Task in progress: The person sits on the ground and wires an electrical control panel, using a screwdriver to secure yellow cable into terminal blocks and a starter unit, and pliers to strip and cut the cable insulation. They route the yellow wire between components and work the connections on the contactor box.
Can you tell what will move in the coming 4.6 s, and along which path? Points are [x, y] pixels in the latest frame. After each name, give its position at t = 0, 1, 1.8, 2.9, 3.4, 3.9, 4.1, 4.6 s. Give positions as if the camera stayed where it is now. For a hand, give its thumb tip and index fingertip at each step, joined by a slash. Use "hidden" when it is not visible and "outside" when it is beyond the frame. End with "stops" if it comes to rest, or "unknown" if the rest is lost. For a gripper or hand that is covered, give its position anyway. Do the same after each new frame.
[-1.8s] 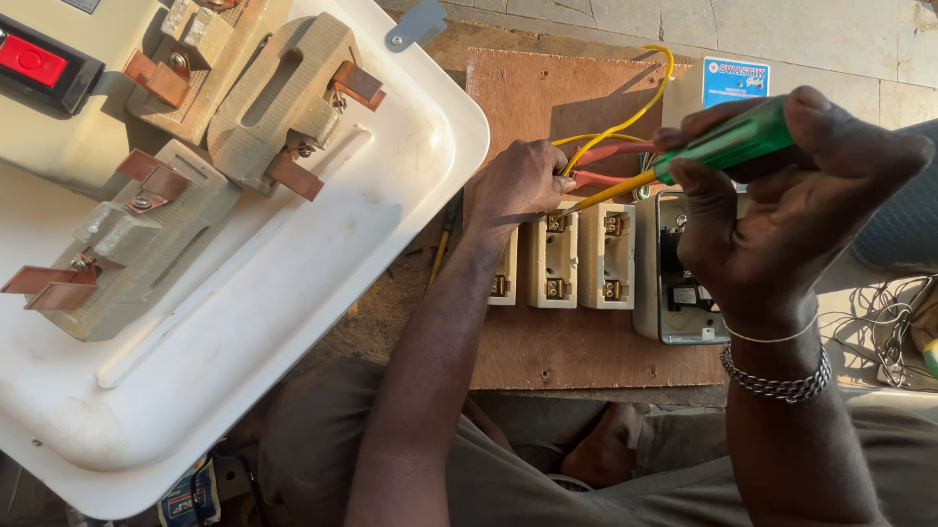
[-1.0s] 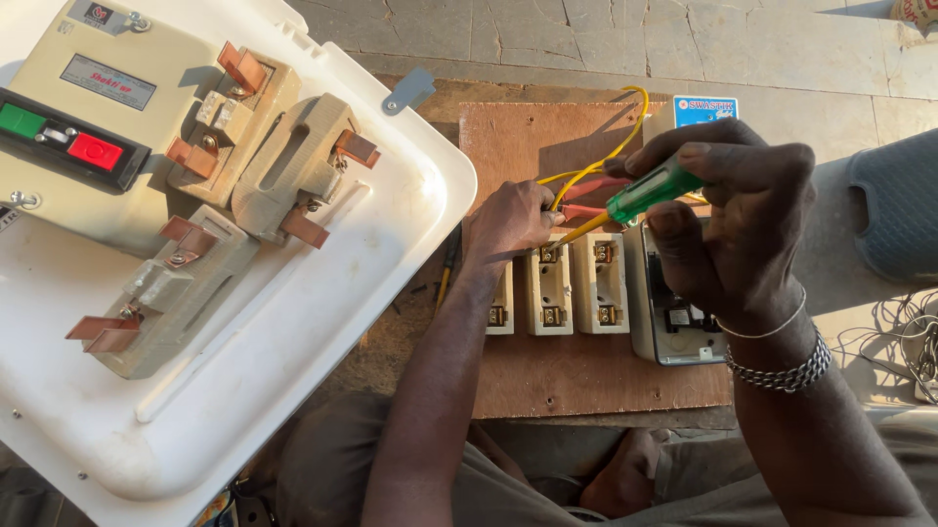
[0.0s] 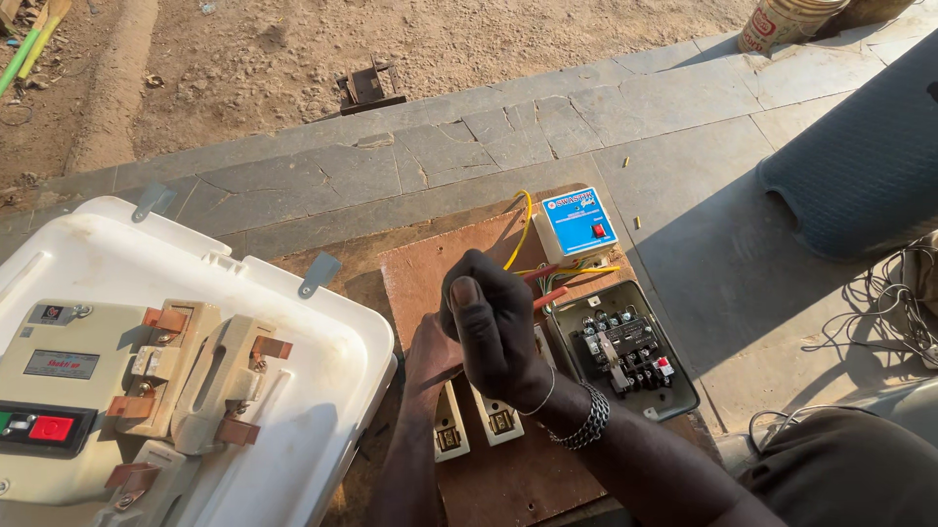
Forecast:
green-handled screwdriver with yellow shaft: [459, 360] [457, 349] [487, 394] [471, 408] [487, 356] [484, 373] [480, 381] [486, 418]
long yellow wire: [528, 222] hidden [476, 308] [515, 233] [520, 233] [523, 231] [524, 229] [523, 221]
left hand: [479, 327]/[464, 311] [482, 333]/[469, 323] [502, 348]/[470, 344] [501, 355]/[475, 334] [503, 350]/[476, 340] [500, 348]/[478, 336] [500, 347]/[483, 334] [486, 337]/[458, 325]
right hand: [449, 290]/[457, 315] [452, 354]/[491, 347] [519, 330]/[517, 330] [462, 412]/[430, 362] [469, 365]/[464, 293] [482, 388]/[463, 317] [485, 381]/[462, 321] [482, 412]/[470, 393]

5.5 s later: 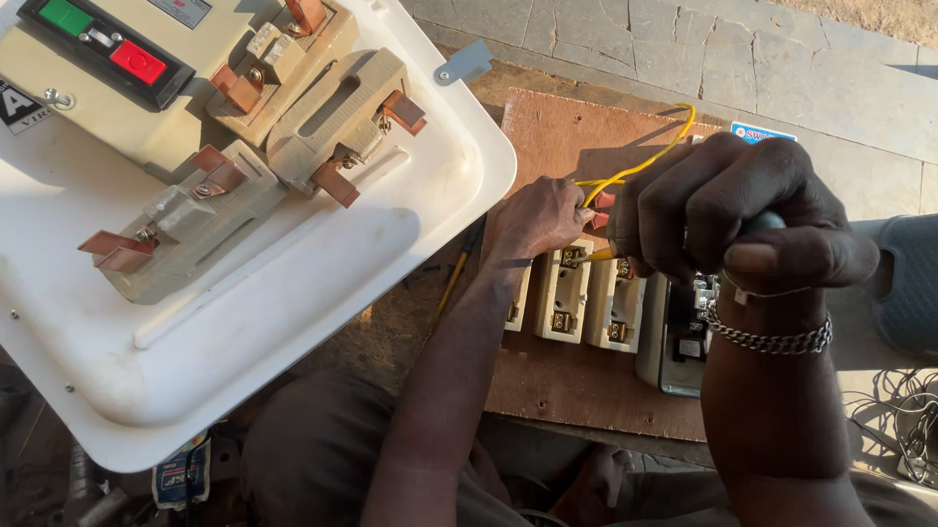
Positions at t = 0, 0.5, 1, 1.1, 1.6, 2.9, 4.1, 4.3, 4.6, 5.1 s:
green-handled screwdriver with yellow shaft: [616, 253] [647, 244] [631, 244] [652, 228] [662, 254] [665, 241] [671, 235] [665, 252] [610, 240] [624, 246]
long yellow wire: [677, 141] [669, 141] [663, 141] [662, 138] [660, 146] [665, 156] [661, 144] [661, 145] [677, 127] [666, 139]
left hand: [593, 214]/[570, 210] [593, 216]/[571, 208] [593, 215]/[571, 208] [593, 214]/[570, 206] [598, 233]/[578, 215] [615, 252]/[592, 219] [592, 216]/[572, 217] [592, 216]/[574, 216] [595, 214]/[574, 212] [587, 215]/[568, 208]
right hand: [762, 248]/[740, 266] [766, 206]/[710, 229] [706, 215]/[723, 236] [715, 204]/[744, 220] [805, 220]/[740, 251] [804, 219]/[738, 229] [799, 172]/[754, 211] [793, 203]/[736, 232] [734, 201]/[699, 233] [779, 192]/[697, 218]

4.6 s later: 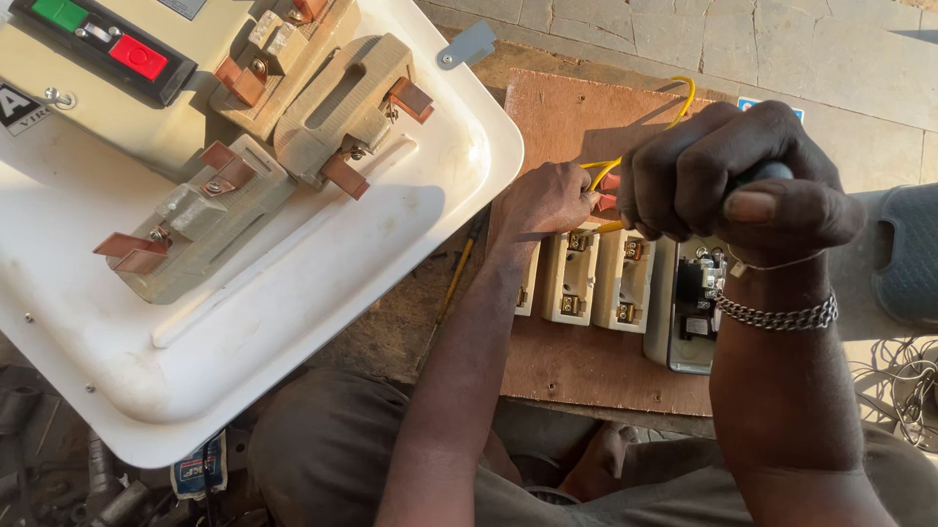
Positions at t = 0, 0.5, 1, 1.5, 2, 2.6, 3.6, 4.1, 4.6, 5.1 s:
green-handled screwdriver with yellow shaft: [623, 224] [635, 228] [687, 276] [590, 326] stops
long yellow wire: [684, 105] [673, 118] [681, 132] [697, 131] [693, 134] [797, 88] [802, 231] [767, 213] [758, 225] [763, 229]
left hand: [601, 196]/[581, 195] [593, 197]/[574, 190] [598, 199]/[580, 195] [604, 205]/[586, 197] [605, 207]/[584, 204] [594, 205]/[589, 193] [623, 203]/[616, 195] [609, 197]/[595, 138] [592, 185]/[591, 102] [596, 186]/[602, 103]
right hand: [767, 187]/[722, 217] [805, 174]/[715, 201] [729, 225]/[775, 185] [629, 270]/[638, 240] [630, 327]/[616, 306] [707, 197]/[738, 201] [850, 240]/[827, 217] [791, 224]/[790, 214] [791, 247]/[791, 234] [789, 250]/[793, 241]

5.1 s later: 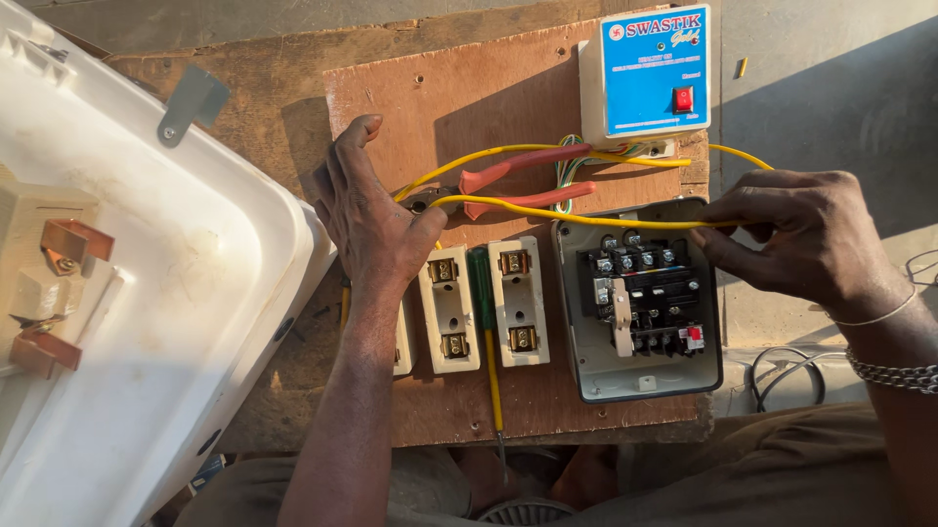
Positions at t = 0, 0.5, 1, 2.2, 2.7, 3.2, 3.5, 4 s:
long yellow wire: [645, 224] [637, 223] [631, 230] [696, 282] [708, 297] [774, 246] [818, 100] [786, 64]
left hand: [432, 212]/[377, 122] [414, 211]/[374, 122] [414, 211]/[371, 122] [579, 279]/[597, 209] [677, 295]/[700, 266] [659, 231]/[670, 213] [578, 165]/[585, 138] [504, 169]/[516, 140]
right hand: [697, 238]/[705, 221] [673, 241]/[677, 216] [671, 246]/[675, 229] [716, 290]/[729, 263] [712, 342]/[730, 312] [515, 445]/[488, 422] [431, 274]/[425, 227] [496, 243]/[481, 224]

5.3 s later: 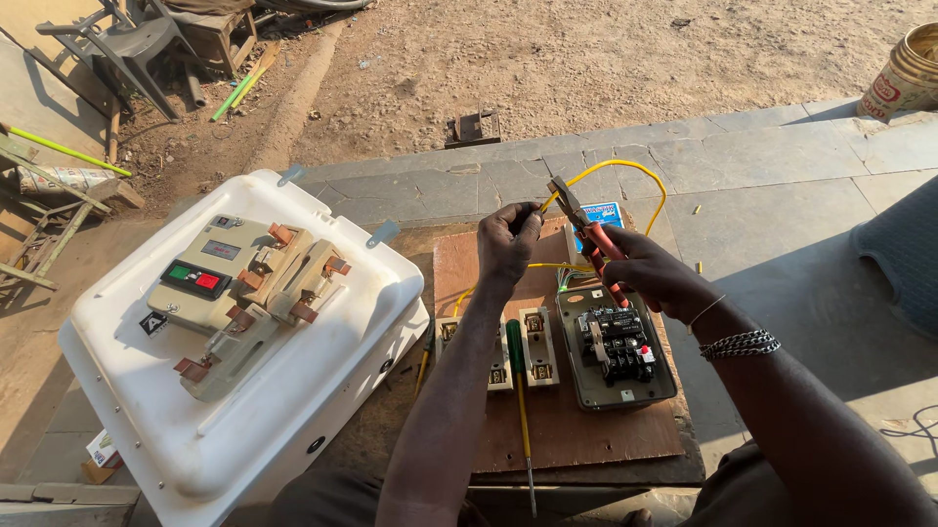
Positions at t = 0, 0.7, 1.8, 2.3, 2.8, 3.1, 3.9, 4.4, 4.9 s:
red-handled pliers: [591, 239] [593, 236] [595, 248] [579, 247] [692, 242] [704, 224] [650, 413] [647, 273] [545, 315]
long yellow wire: [619, 161] [622, 164] [684, 193] [723, 169] [602, 202] [615, 387] [558, 436] [517, 511] [487, 481]
left hand: [537, 215]/[541, 210] [539, 216]/[543, 209] [622, 175]/[630, 163] [673, 116]/[680, 114] [484, 144]/[515, 156] [527, 253]/[567, 281] [495, 319]/[530, 304] [443, 324]/[456, 317] [442, 293]/[441, 279]
right hand: [600, 278]/[584, 249] [601, 262]/[589, 247] [601, 266]/[613, 250] [615, 263]/[639, 246] [715, 264]/[711, 285] [708, 255]/[696, 266] [663, 450]/[652, 454] [617, 341]/[604, 329] [540, 391]/[511, 325]

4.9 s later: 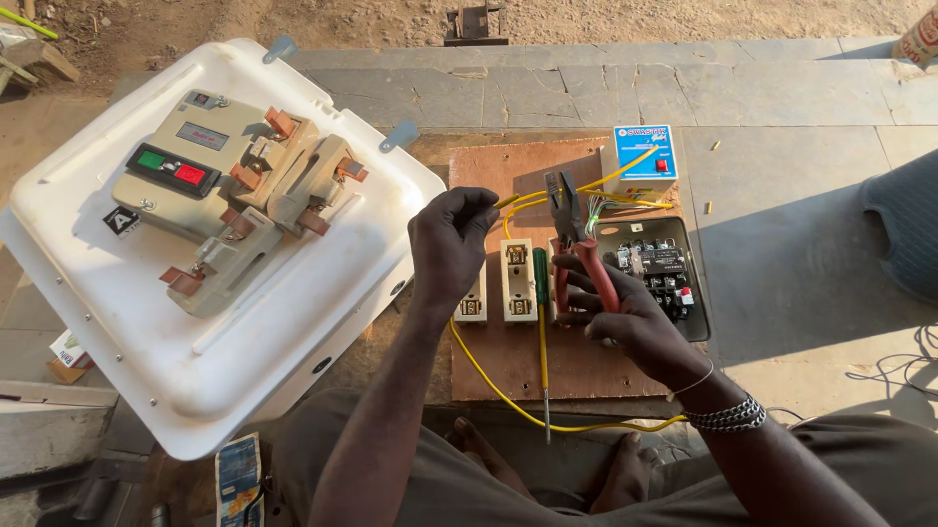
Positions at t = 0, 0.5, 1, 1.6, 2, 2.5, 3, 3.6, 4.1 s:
red-handled pliers: [576, 246] [547, 250] [543, 249] [550, 242] [545, 233] [541, 259] [527, 255] [538, 225] [523, 236]
long yellow wire: [535, 422] [537, 418] [530, 423] [516, 406] [496, 424] [485, 435] [454, 444] [460, 429] [458, 461]
left hand: [491, 212]/[492, 196] [491, 221]/[467, 195] [505, 224]/[503, 215] [517, 224]/[520, 214] [500, 209]/[499, 208] [508, 240]/[513, 238] [488, 234]/[482, 238] [510, 245]/[508, 217] [519, 232]/[487, 248]
right hand: [598, 332]/[566, 256] [566, 322]/[532, 256] [558, 322]/[528, 263] [559, 282]/[549, 262] [539, 267]/[539, 242] [533, 285]/[534, 258] [528, 302]/[521, 282] [543, 246]/[544, 211] [521, 279]/[504, 261]

